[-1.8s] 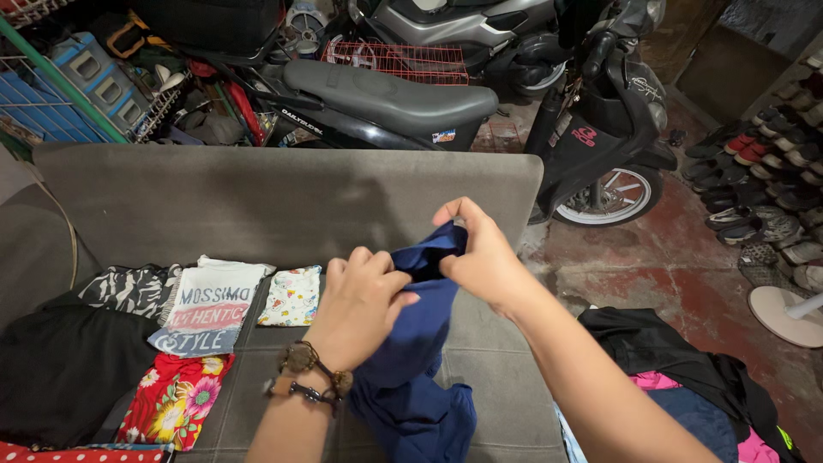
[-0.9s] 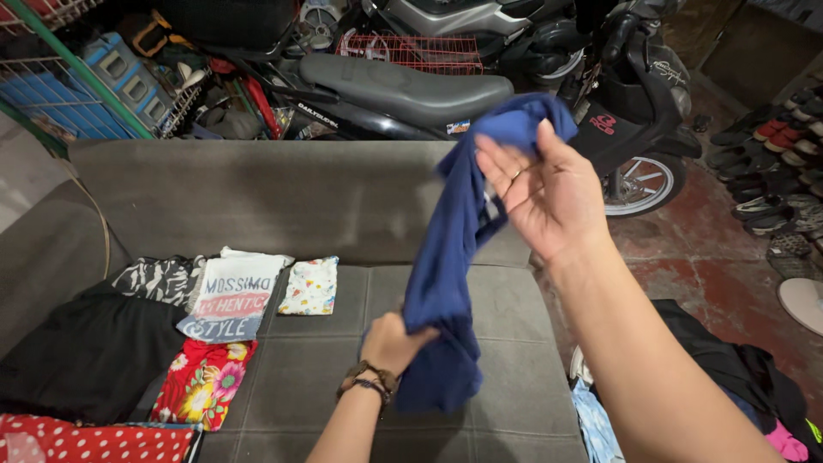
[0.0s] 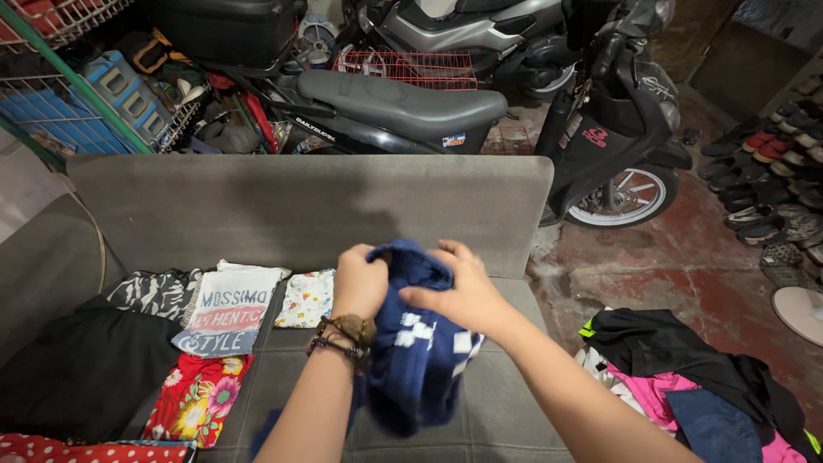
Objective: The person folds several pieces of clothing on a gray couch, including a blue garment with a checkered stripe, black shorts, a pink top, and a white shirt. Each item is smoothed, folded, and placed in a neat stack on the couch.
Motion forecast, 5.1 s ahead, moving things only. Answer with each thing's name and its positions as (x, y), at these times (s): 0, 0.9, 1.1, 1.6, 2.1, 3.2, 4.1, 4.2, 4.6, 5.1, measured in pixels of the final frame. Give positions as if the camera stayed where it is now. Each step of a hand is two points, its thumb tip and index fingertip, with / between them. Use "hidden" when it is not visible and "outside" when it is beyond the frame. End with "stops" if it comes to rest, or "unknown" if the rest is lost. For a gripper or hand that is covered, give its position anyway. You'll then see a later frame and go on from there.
blue pants with checkered stripe: (414, 341) (394, 262) (398, 220) (418, 184) (413, 215) (357, 180) (355, 167) (363, 170) (400, 177) (467, 139)
left hand: (385, 254)/(387, 251) (326, 139)/(317, 138) (327, 127)/(328, 113) (319, 103)/(306, 79) (430, 88)/(413, 74) outside (199, 54)/(183, 53) (206, 43)/(189, 38) (308, 47)/(298, 22) unknown
right hand: (432, 261)/(434, 239) (489, 207)/(512, 205) (521, 127)/(526, 117) (563, 75)/(574, 65) (468, 51)/(461, 54) (427, 228)/(421, 253) (467, 195)/(461, 173) (472, 191)/(471, 180) (512, 202)/(521, 191) (597, 193)/(604, 184)

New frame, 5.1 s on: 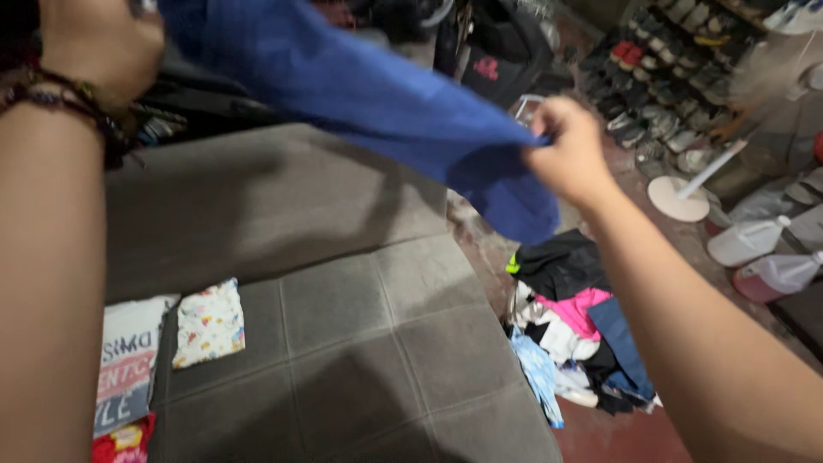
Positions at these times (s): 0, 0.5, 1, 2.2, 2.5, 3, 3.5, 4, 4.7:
blue pants with checkered stripe: (373, 103) (312, 372) (313, 385) (323, 383) (323, 384) (323, 389) (325, 381) (337, 383) (330, 403)
right hand: (529, 149)/(536, 140) (371, 422)/(383, 404) (456, 312)/(452, 310) (455, 292)/(458, 285) (487, 298)/(487, 295) (459, 315)/(467, 309) (490, 308)/(504, 296) (482, 297)/(485, 298) (494, 304)/(495, 300)

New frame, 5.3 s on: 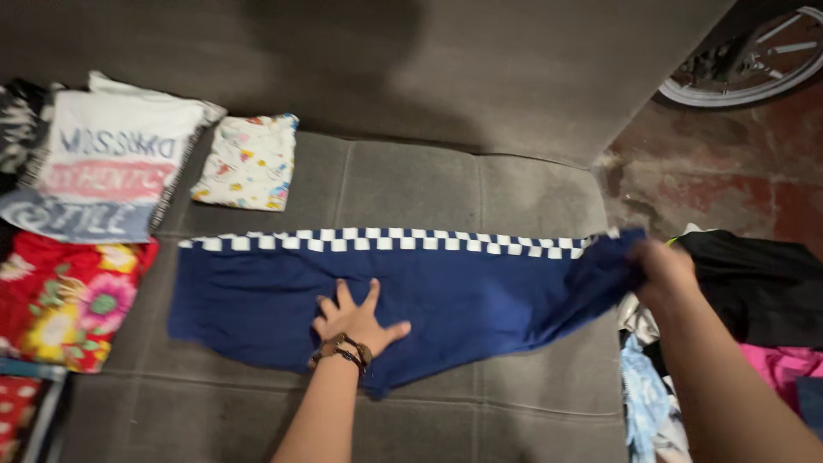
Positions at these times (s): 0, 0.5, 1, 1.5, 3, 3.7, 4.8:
blue pants with checkered stripe: (392, 298) (338, 316) (347, 318) (345, 320) (340, 322) (297, 323) (295, 316)
left hand: (405, 321)/(371, 284) (237, 263)/(240, 259) (251, 286)/(216, 282) (258, 285)/(235, 294) (341, 299)/(323, 250) (253, 282)/(265, 264) (215, 284)/(228, 278)
right hand: (625, 250)/(627, 238) (368, 237)/(391, 205) (390, 245)/(394, 232) (366, 256)/(365, 240) (378, 271)/(389, 236) (264, 285)/(281, 241) (272, 248)/(292, 217)

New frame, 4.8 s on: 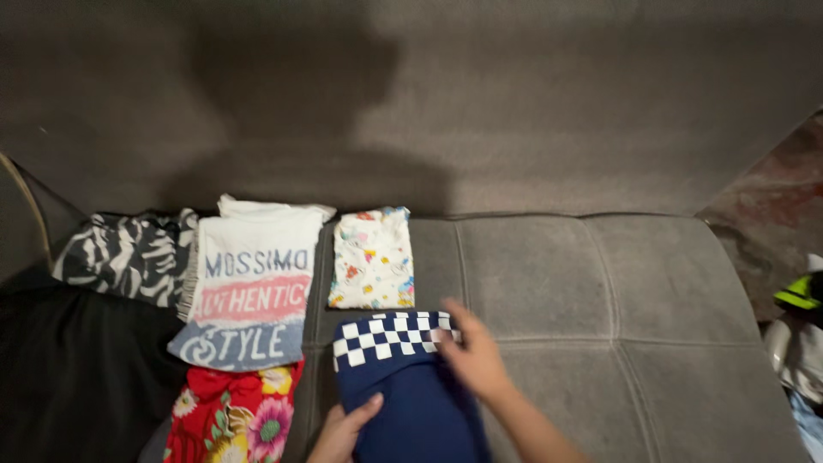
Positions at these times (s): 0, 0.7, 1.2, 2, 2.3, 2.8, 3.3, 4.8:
blue pants with checkered stripe: (409, 392) outside (142, 229) stops
black shorts with neon trim: (805, 298) (805, 298) (805, 298) (805, 298) (805, 298) outside outside hidden
left hand: (374, 386)/(373, 372) outside (121, 274)/(43, 302) (402, 348)/(374, 310) (558, 323)/(537, 267) outside outside outside
right hand: (427, 342)/(436, 303) (248, 366)/(212, 315) (258, 360)/(226, 313) (472, 331)/(464, 307) (810, 331)/outside outside outside outside

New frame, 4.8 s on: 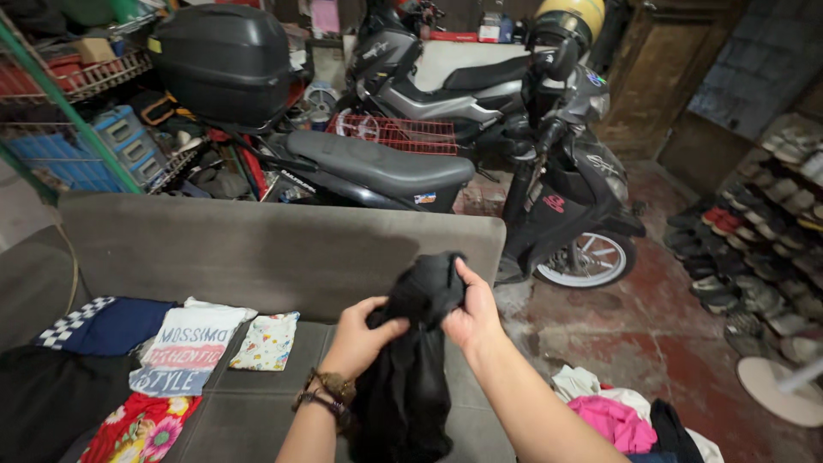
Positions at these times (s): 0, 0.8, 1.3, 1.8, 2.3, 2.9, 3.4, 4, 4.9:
black shorts with neon trim: (409, 360) (417, 365) (459, 356) (444, 386) (460, 293) (436, 414) (388, 415) (450, 424) (483, 443)
left hand: (407, 327)/(398, 302) (416, 293)/(413, 291) (447, 285)/(431, 272) (416, 284)/(412, 280) (396, 397)/(376, 387) (404, 336)/(406, 310) (428, 376)/(442, 339) (430, 391)/(428, 368) (432, 417)/(436, 387)
right hand: (452, 260)/(432, 262) (450, 298)/(471, 281) (450, 306)/(426, 306) (441, 335)/(416, 340) (523, 166)/(479, 161) (477, 341)/(470, 321) (416, 364)/(405, 358) (441, 353)/(429, 346) (425, 392)/(416, 388)

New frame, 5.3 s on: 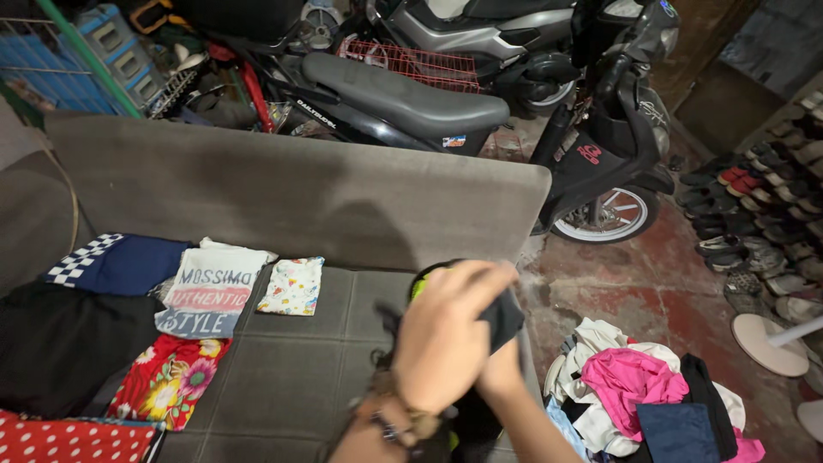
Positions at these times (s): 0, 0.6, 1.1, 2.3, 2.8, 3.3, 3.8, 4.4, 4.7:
black shorts with neon trim: (489, 341) (464, 319) (473, 328) (392, 319) (380, 294) (423, 256) (484, 307) (343, 250) (371, 291)
left hand: (463, 320)/(490, 277) (490, 368)/(492, 332) (479, 368)/(486, 330) (279, 263)/(307, 257) (333, 219)/(326, 224) (322, 194)/(296, 197) (463, 278)/(458, 283) (311, 34)/(314, 37) (229, 206)/(205, 176)
right hand: (474, 314)/(475, 295) (453, 322)/(435, 314) (465, 299)/(455, 282) (559, 258)/(557, 255) (501, 280)/(503, 255) (572, 154)/(551, 151) (489, 189)/(496, 156) (451, 356)/(453, 320) (530, 223)/(546, 211)

